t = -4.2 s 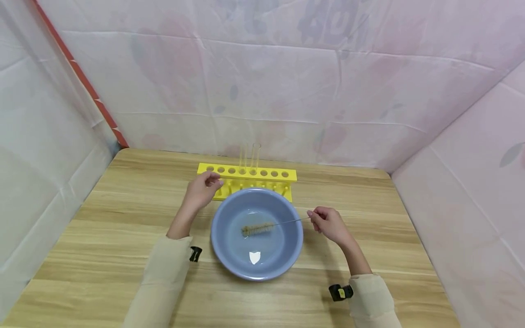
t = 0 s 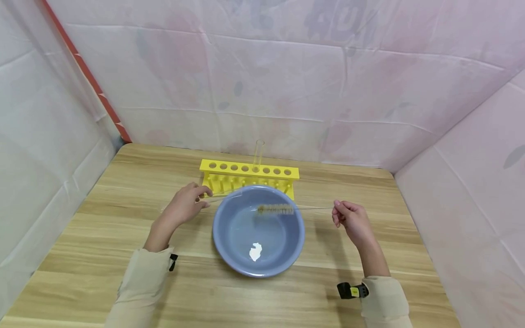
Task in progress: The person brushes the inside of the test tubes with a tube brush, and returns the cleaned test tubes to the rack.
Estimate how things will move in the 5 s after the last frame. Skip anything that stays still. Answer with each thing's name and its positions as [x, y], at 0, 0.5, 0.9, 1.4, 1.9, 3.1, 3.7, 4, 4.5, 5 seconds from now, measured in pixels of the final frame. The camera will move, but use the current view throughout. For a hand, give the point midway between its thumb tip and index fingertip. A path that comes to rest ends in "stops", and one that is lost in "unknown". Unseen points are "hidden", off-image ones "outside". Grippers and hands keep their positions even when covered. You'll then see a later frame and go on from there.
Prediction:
wire test tube brush: [288, 209] [288, 205] [287, 203] [286, 203] [285, 203] [277, 203] [279, 205] [277, 206] [268, 204] [254, 205]
clear glass test tube: [207, 200] [208, 204] [212, 205] [216, 204] [218, 207] [221, 206] [222, 207] [224, 207] [228, 206] [237, 206]
left hand: [215, 202] [219, 207] [222, 208] [227, 208] [228, 211] [232, 211] [233, 210] [236, 211] [240, 211] [250, 210]
right hand: [345, 209] [347, 205] [345, 203] [343, 203] [341, 202] [334, 204] [336, 206] [334, 206] [325, 207] [310, 207]

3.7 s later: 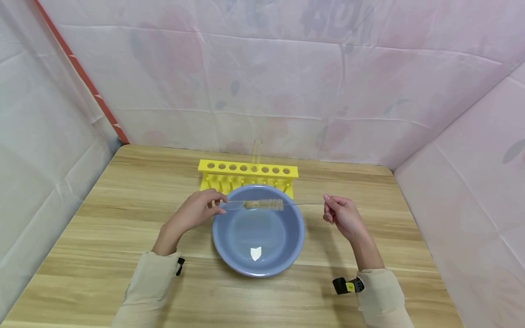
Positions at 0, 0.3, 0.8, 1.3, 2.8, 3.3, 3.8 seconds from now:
wire test tube brush: [278, 204] [276, 205] [267, 204] [253, 205] [243, 205] stops
clear glass test tube: [221, 207] [223, 207] [227, 206] [236, 207] [244, 207] [243, 205] [240, 203]
left hand: [232, 210] [235, 211] [239, 211] [249, 210] [258, 211] [256, 208] [254, 208]
right hand: [336, 204] [334, 205] [324, 205] [310, 206] [297, 206] [301, 203] [299, 202]

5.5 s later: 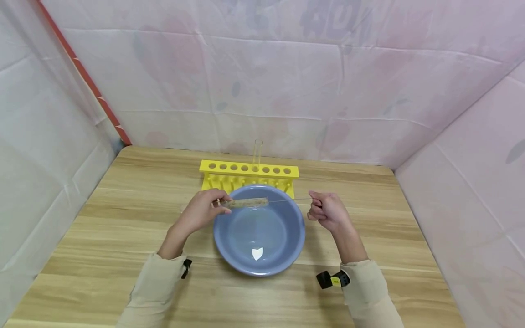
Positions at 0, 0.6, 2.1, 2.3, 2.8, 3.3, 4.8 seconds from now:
wire test tube brush: [261, 201] [267, 201] [295, 202] [294, 203] [290, 205] [279, 205] [238, 208]
clear glass test tube: [228, 204] [223, 207] [217, 209] [219, 208] [221, 209] [224, 210] [239, 211]
left hand: [237, 209] [234, 211] [225, 213] [227, 213] [230, 215] [234, 214] [254, 214]
right hand: [325, 200] [331, 199] [360, 203] [360, 203] [354, 204] [341, 204] [291, 206]

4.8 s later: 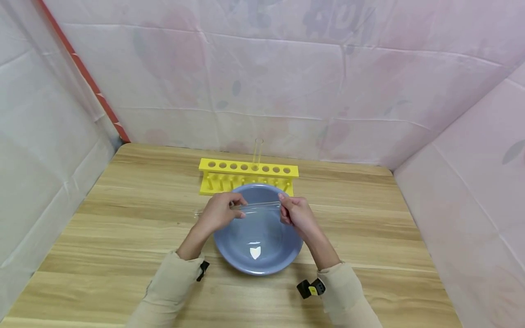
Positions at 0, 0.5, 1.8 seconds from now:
right hand: [291, 206] [293, 205] [302, 200]

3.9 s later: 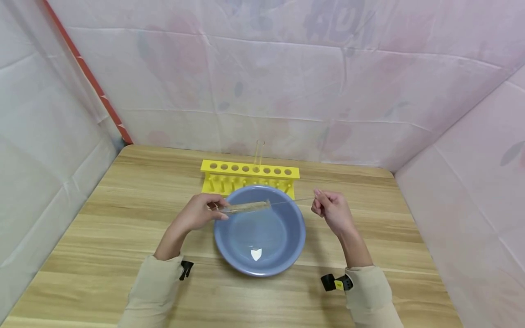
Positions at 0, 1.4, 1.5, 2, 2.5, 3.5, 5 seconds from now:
wire test tube brush: [264, 205] [281, 208] [284, 207] [300, 202] [286, 206] [277, 213] [242, 208]
clear glass test tube: [222, 211] [218, 212] [217, 212] [208, 211] [216, 212] [221, 217] [243, 209]
left hand: [234, 215] [230, 216] [226, 216] [217, 213] [226, 215] [228, 219] [258, 214]
right hand: [326, 200] [345, 204] [350, 203] [366, 206] [348, 207] [338, 210] [296, 209]

